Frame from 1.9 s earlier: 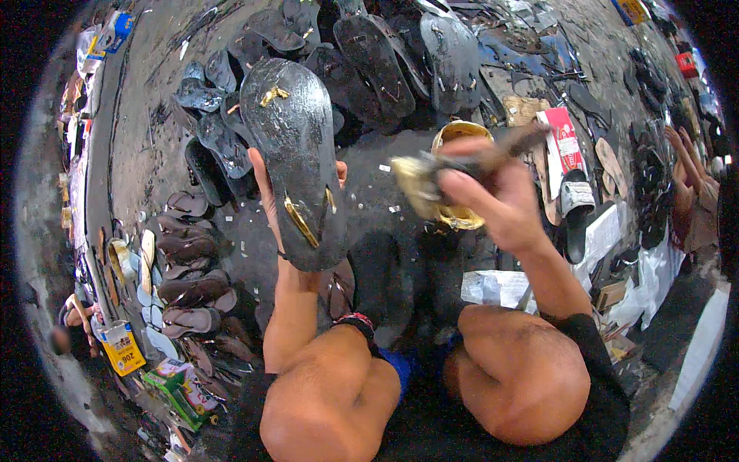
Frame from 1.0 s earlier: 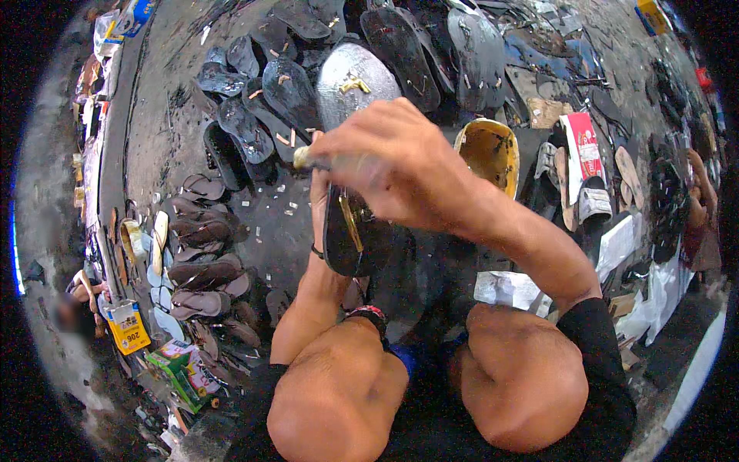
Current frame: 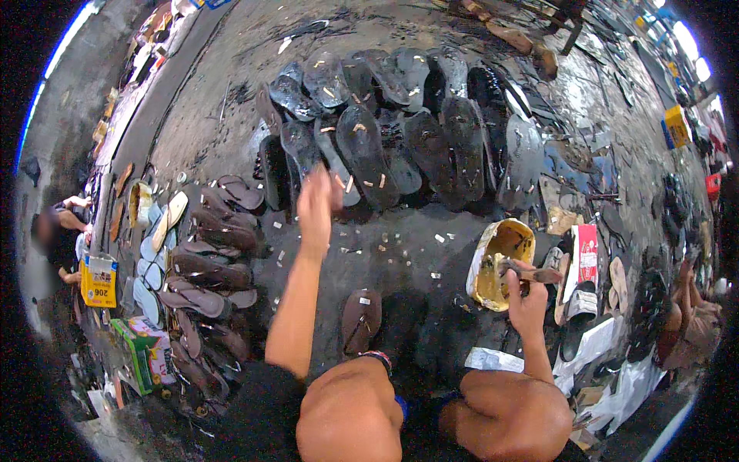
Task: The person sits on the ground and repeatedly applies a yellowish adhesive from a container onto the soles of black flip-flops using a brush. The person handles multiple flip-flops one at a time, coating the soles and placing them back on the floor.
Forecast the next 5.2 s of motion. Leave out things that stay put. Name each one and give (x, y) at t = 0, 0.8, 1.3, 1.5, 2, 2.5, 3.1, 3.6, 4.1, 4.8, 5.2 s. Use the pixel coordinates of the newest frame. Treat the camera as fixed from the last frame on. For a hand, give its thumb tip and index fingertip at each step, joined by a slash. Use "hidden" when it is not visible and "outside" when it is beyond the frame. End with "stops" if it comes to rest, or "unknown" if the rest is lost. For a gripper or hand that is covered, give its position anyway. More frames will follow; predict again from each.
wooden-handled glue brush: (525, 273) (531, 249) (476, 175) (430, 282) (478, 201) (531, 259) (454, 206) (410, 381) (486, 174) (524, 268) (561, 254)
brown flip-flop with black sole: (361, 321) (370, 292) (401, 267) (391, 258) (391, 258) (373, 288) (410, 225) (371, 194) (387, 218) (428, 77) (428, 77)
left hand: (326, 180)/(333, 178) (363, 281)/(359, 255) (352, 234)/(380, 225) (339, 229)/(374, 220) (334, 228)/(363, 215) (346, 292)/(373, 295) (374, 212)/(403, 214) (346, 201)/(375, 198) (363, 220)/(392, 218) (402, 129)/(416, 134) (280, 284)/(284, 280)
right hand: (511, 275)/(511, 269) (529, 251)/(514, 239) (461, 188)/(463, 174) (416, 285)/(417, 267) (451, 215)/(453, 196) (514, 259)/(517, 253) (428, 237)/(427, 215) (410, 332)/(393, 313) (456, 197)/(458, 178) (511, 275)/(514, 269) (528, 262)/(537, 257)

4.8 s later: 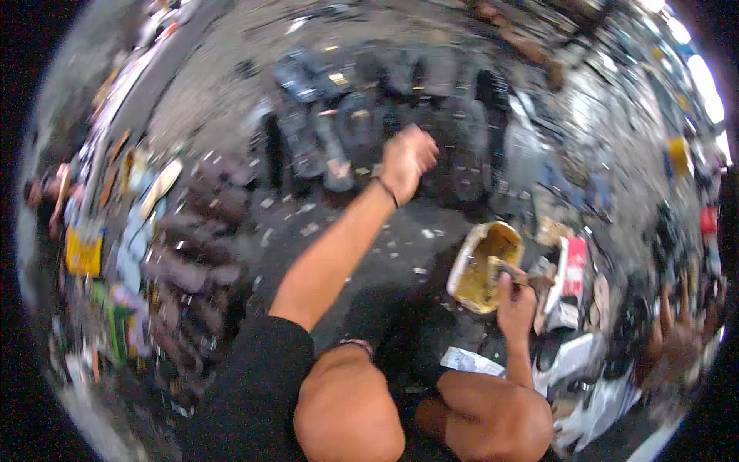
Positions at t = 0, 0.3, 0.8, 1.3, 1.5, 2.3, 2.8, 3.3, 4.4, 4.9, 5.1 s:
wooden-handled glue brush: (512, 274) (550, 265) (500, 312) (471, 227) (405, 257) (494, 189) (514, 261) (458, 248) (435, 286) (514, 296) (512, 277)
brown flip-flop with black sole: hidden hidden (315, 265) (397, 270) (399, 264) (389, 244) (350, 267) (433, 218) (437, 203) (522, 110) hidden
left hand: (408, 117)/(421, 124) (264, 259)/(269, 256) (324, 275)/(321, 257) (364, 214)/(387, 212) (356, 214)/(381, 210) (328, 206)/(356, 196) (302, 263)/(323, 260) (366, 203)/(393, 209) (357, 177)/(390, 183) (473, 126)/(482, 132) (425, 215)/(429, 215)
right hand: (498, 279)/(502, 273) (516, 269)/(526, 265) (503, 309)/(505, 305) (439, 235)/(443, 212) (415, 238)/(413, 217) (449, 210)/(453, 194) (502, 261)/(510, 256) (433, 258)/(436, 238) (417, 297)/(416, 282) (501, 294)/(502, 286) (506, 279)/(510, 273)

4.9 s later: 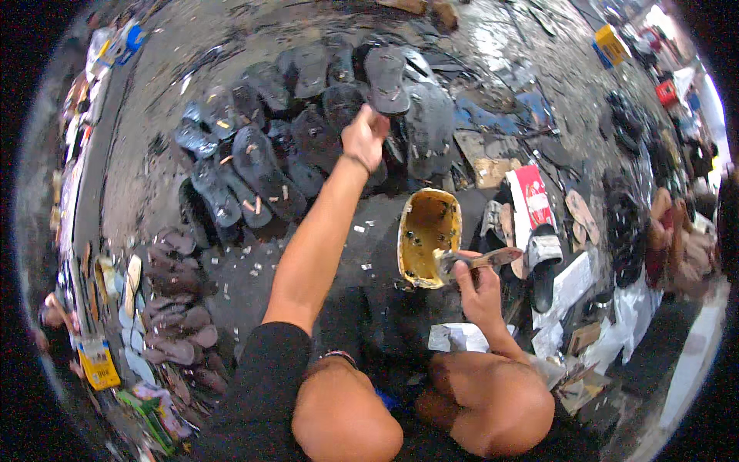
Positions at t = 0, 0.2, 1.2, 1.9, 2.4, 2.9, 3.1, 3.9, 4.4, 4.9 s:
wooden-handled glue brush: (476, 260) (472, 240) (471, 278) (429, 211) (387, 174) (371, 157) (343, 300) (469, 230) (340, 302) (318, 359)
brown flip-flop with black sole: (387, 79) hidden hidden hidden (400, 88) stops
brown flip-flop with black sole: hidden hidden (315, 284) (326, 276) (311, 258) (305, 265) (283, 253) (301, 229) (275, 197) (301, 202)
left hand: (373, 111)/(385, 112) (360, 214)/(367, 211) (309, 337)/(298, 304) (311, 247)/(324, 234) (280, 237)/(317, 219) (265, 249)/(298, 226) (249, 252)/(263, 236) (276, 237)/(302, 230) (253, 217)/(279, 208) (275, 209)/(306, 203)
right hand: (461, 263)/(461, 254) (465, 245)/(469, 237) (466, 283)/(472, 278) (406, 219)/(399, 203) (352, 197)/(347, 182) (359, 177)/(355, 160) (338, 310)/(328, 297) (432, 256)/(429, 238) (333, 298)/(309, 285) (326, 329)/(299, 321)

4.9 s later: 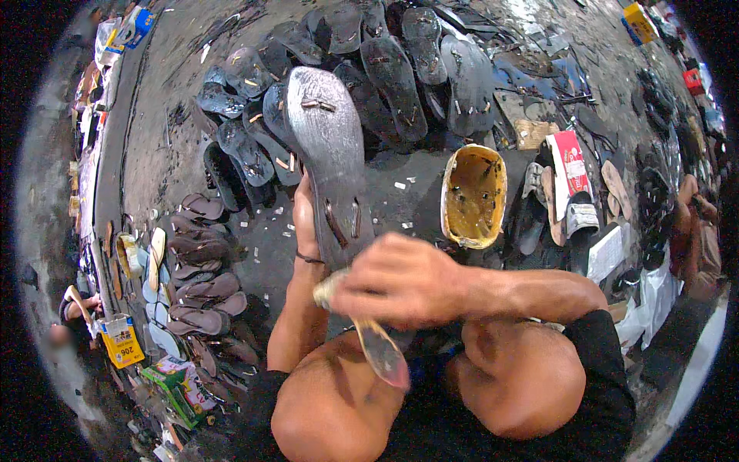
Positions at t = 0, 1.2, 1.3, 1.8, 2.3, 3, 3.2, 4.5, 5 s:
wooden-handled glue brush: (364, 327) (474, 210) (492, 197) (526, 204) (508, 203) (495, 220) (504, 223) (479, 184) (433, 127)
brown flip-flop with black sole: (330, 162) (290, 51) stops
brown flip-flop with black sole: hidden hidden hidden (200, 309) (361, 255) (327, 269) (314, 257) (396, 248) (360, 219)
left hand: (306, 167)/(340, 158) (248, 91)/(260, 79) (265, 118)/(278, 113) (203, 289)/(196, 298) (372, 278)/(354, 261) (336, 261)/(324, 243) (337, 268)/(327, 249) (371, 192)/(387, 183) (309, 187)/(349, 161)
right hand: (370, 293)/(342, 284) (448, 226)/(447, 214) (475, 206)/(476, 196) (517, 204)/(526, 194) (497, 215)/(497, 206) (479, 226)/(477, 219) (487, 231)/(484, 225) (448, 199)/(447, 175) (407, 156)/(403, 139)

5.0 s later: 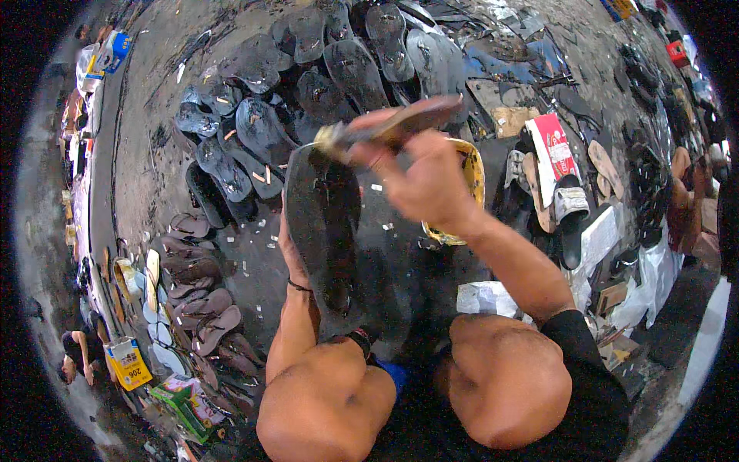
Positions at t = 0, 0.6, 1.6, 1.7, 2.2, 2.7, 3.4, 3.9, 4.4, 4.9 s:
wooden-handled glue brush: (387, 127) (365, 114) (372, 210) (328, 175) (353, 351) (346, 279) (461, 193) (498, 224) (451, 180) (373, 123)
brown flip-flop with black sole: (323, 231) (306, 238) (304, 198) (315, 199) (286, 183) (315, 183) (295, 120) stops
brown flip-flop with black sole: hidden hidden hidden hidden hidden hidden (306, 285) (306, 285) (333, 271) (316, 245)
left hand: (273, 203)/(310, 172) (261, 213)/(295, 176) (279, 211)/(314, 197) (276, 206)/(312, 190) (259, 205)/(290, 191) (279, 205)/(311, 189) (279, 166)/(274, 152) (332, 302)/(294, 279) (343, 243)/(341, 221) (272, 214)/(303, 188)
right hand: (363, 162)/(356, 145) (340, 168)/(334, 147) (359, 242)/(354, 216) (323, 215)/(310, 188) (347, 308)/(316, 299) (347, 294)/(314, 279) (434, 207)/(435, 200) (483, 236)/(493, 227) (433, 186)/(424, 174) (350, 152)/(343, 127)

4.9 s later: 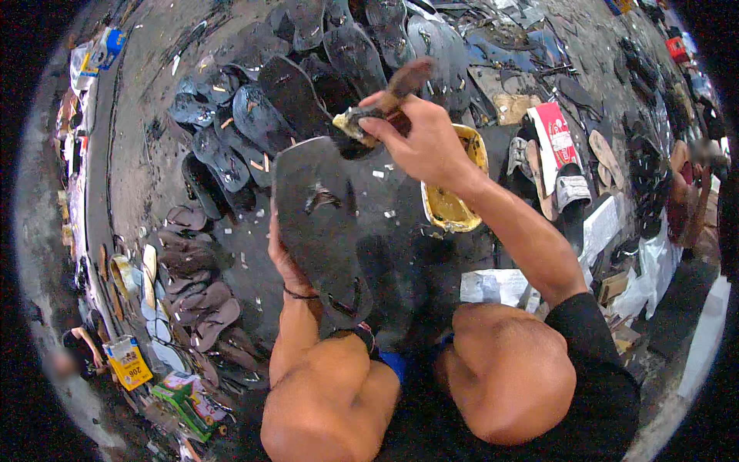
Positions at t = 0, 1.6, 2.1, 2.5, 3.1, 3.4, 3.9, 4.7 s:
wooden-handled glue brush: (381, 104) (480, 159) (362, 272) (320, 184) (390, 245) (431, 208) (491, 170) (474, 186)
brown flip-flop with black sole: (321, 229) (292, 213) (274, 177) (325, 180) (259, 174) (227, 168) (203, 176) (203, 176)
brown flip-flop with black sole: hidden hidden hidden hidden hidden (173, 251) (185, 247) (334, 219)
left hand: (274, 199)/(305, 173) (263, 222)/(285, 215) (246, 200)/(275, 179) (276, 192)/(298, 177) (237, 197)/(254, 180) (223, 189)/(230, 175) (193, 237)/(194, 245) (364, 229)/(347, 199)
right hand: (357, 132)/(350, 107) (467, 178)/(451, 169) (354, 259)/(329, 238) (330, 227)/(302, 217) (377, 266)/(356, 253) (413, 228)/(411, 216) (467, 178)/(468, 164) (464, 193)/(451, 185)

